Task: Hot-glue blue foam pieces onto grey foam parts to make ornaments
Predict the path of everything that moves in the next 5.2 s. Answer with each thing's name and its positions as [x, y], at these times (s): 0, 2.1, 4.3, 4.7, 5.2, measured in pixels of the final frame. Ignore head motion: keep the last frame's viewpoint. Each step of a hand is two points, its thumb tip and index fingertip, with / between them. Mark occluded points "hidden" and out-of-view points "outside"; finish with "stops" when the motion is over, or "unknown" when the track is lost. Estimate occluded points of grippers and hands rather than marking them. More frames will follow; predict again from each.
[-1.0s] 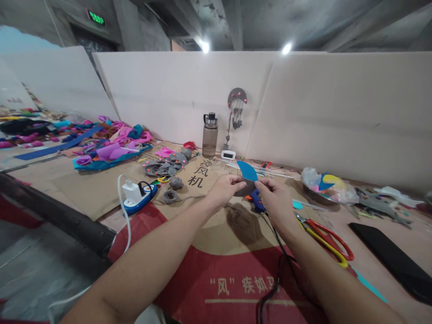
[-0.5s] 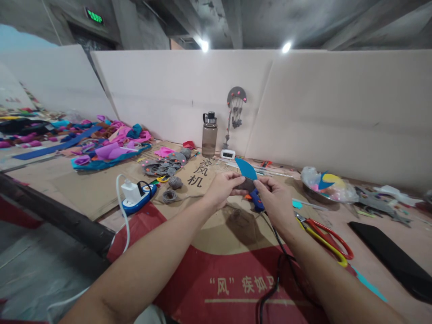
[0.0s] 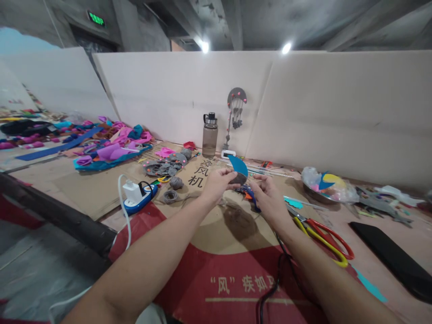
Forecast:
blue and grey foam ornament with twine: [238, 171] [225, 161] [225, 159] [231, 162] [247, 172]
blue hot glue gun: [248, 193] hidden [262, 174] [247, 192] [252, 198]
left hand: [239, 173]/[238, 175] [227, 162]/[225, 166] [226, 162]/[224, 165] [232, 165]/[231, 167] [242, 176]/[246, 174]

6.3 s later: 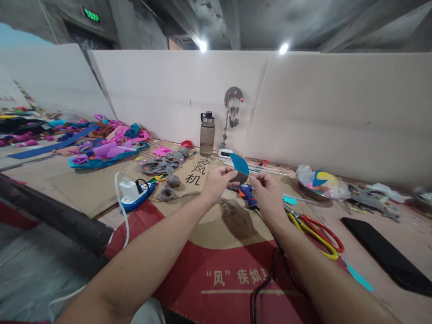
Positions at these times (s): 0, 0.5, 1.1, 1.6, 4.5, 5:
blue and grey foam ornament with twine: [240, 169] [239, 170] [240, 174] [246, 176] [223, 155] [222, 152]
left hand: [239, 171]/[238, 173] [238, 172]/[237, 175] [241, 176]/[238, 178] [247, 186]/[243, 179] [221, 156]/[220, 158] [218, 151]/[215, 153]

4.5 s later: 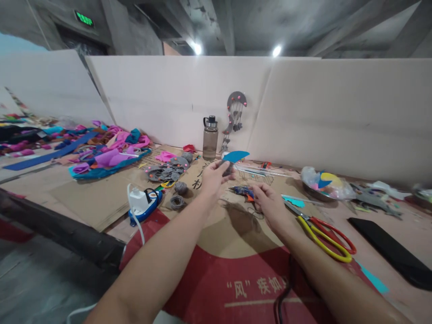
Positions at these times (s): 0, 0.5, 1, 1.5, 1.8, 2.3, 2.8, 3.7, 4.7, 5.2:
blue and grey foam ornament with twine: [232, 160] [232, 158] [236, 161] [234, 169] [231, 170] [231, 170] [232, 172] [232, 171] [232, 165] [246, 171]
blue hot glue gun: [244, 193] [250, 193] [266, 174] [278, 168] [264, 173] [262, 176] [261, 176] [262, 176] [263, 177] [253, 195]
left hand: [231, 162]/[229, 164] [229, 157]/[225, 159] [233, 161]/[229, 163] [232, 169]/[227, 171] [234, 170]/[228, 172] [237, 172]/[232, 175] [237, 175]/[233, 176] [238, 175]/[233, 175] [229, 164]/[225, 166] [243, 173]/[241, 172]

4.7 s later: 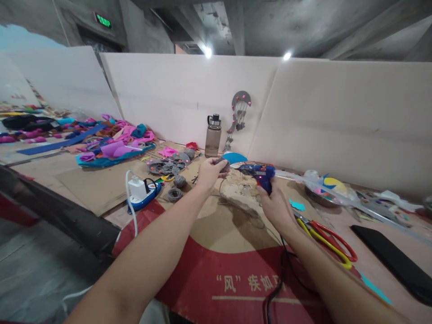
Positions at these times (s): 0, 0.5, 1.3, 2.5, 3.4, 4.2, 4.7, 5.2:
blue and grey foam ornament with twine: [232, 161] [245, 168] [253, 174] [255, 179] [249, 176] [248, 176] [249, 176] [253, 175]
blue hot glue gun: [261, 174] [251, 191] [266, 197] stops
left hand: [229, 160]/[224, 163] [242, 170]/[240, 169] [248, 173]/[245, 174] [255, 178]/[254, 180] [253, 182]/[250, 182] [249, 176]/[247, 179] [248, 176]/[248, 180] [253, 175]/[250, 179]
right hand: [258, 185]/[260, 175] [254, 187]/[257, 185] [256, 177]/[258, 181] [256, 181]/[256, 182] [260, 181]/[260, 179] [260, 180]/[256, 180] [258, 180]/[256, 180] [262, 180]/[265, 185]

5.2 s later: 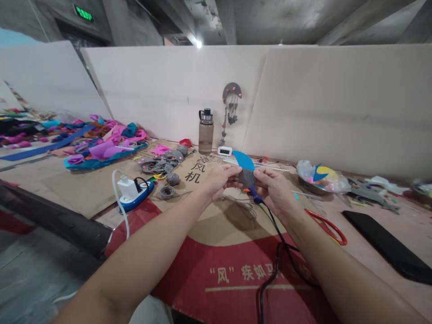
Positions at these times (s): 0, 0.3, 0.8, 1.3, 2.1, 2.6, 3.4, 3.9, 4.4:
blue and grey foam ornament with twine: [244, 167] [242, 169] [230, 160] [212, 149] [221, 156] stops
blue hot glue gun: [253, 192] [253, 192] [253, 192] [248, 187] [266, 156] [253, 164] [250, 166] [253, 165] hidden
left hand: [244, 168]/[242, 172] [241, 169]/[239, 173] [230, 162]/[231, 165] [210, 148]/[212, 150] [222, 157]/[222, 160] [226, 160]/[223, 162] [224, 161]/[224, 162] stops
right hand: [253, 171]/[257, 177] [250, 171]/[254, 177] [248, 173]/[245, 178] [252, 180]/[255, 185] [261, 169]/[264, 167] [249, 175]/[252, 163] [247, 177]/[249, 167] [251, 177]/[252, 167] unknown

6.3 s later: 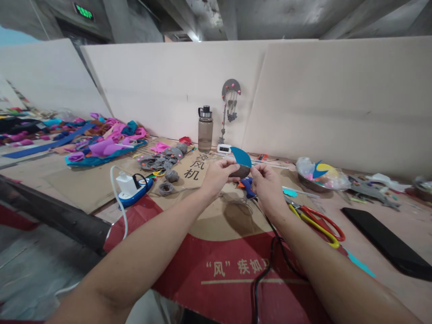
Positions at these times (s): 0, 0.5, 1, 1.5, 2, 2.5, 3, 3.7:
blue and grey foam ornament with twine: [241, 162] [239, 161] [239, 160] [240, 162] [244, 169] [251, 166] [251, 166] [248, 165]
left hand: [242, 165]/[239, 167] [239, 166]/[238, 165] [238, 163]/[238, 165] [240, 163]/[234, 166] [248, 166]/[243, 172] [249, 174]/[250, 171] [243, 171]/[247, 168] [240, 169]/[244, 164]
right hand: [250, 166]/[252, 172] [247, 167]/[250, 169] [246, 168]/[249, 171] [247, 169]/[250, 172] [242, 171]/[245, 175] [248, 170]/[248, 170] stops

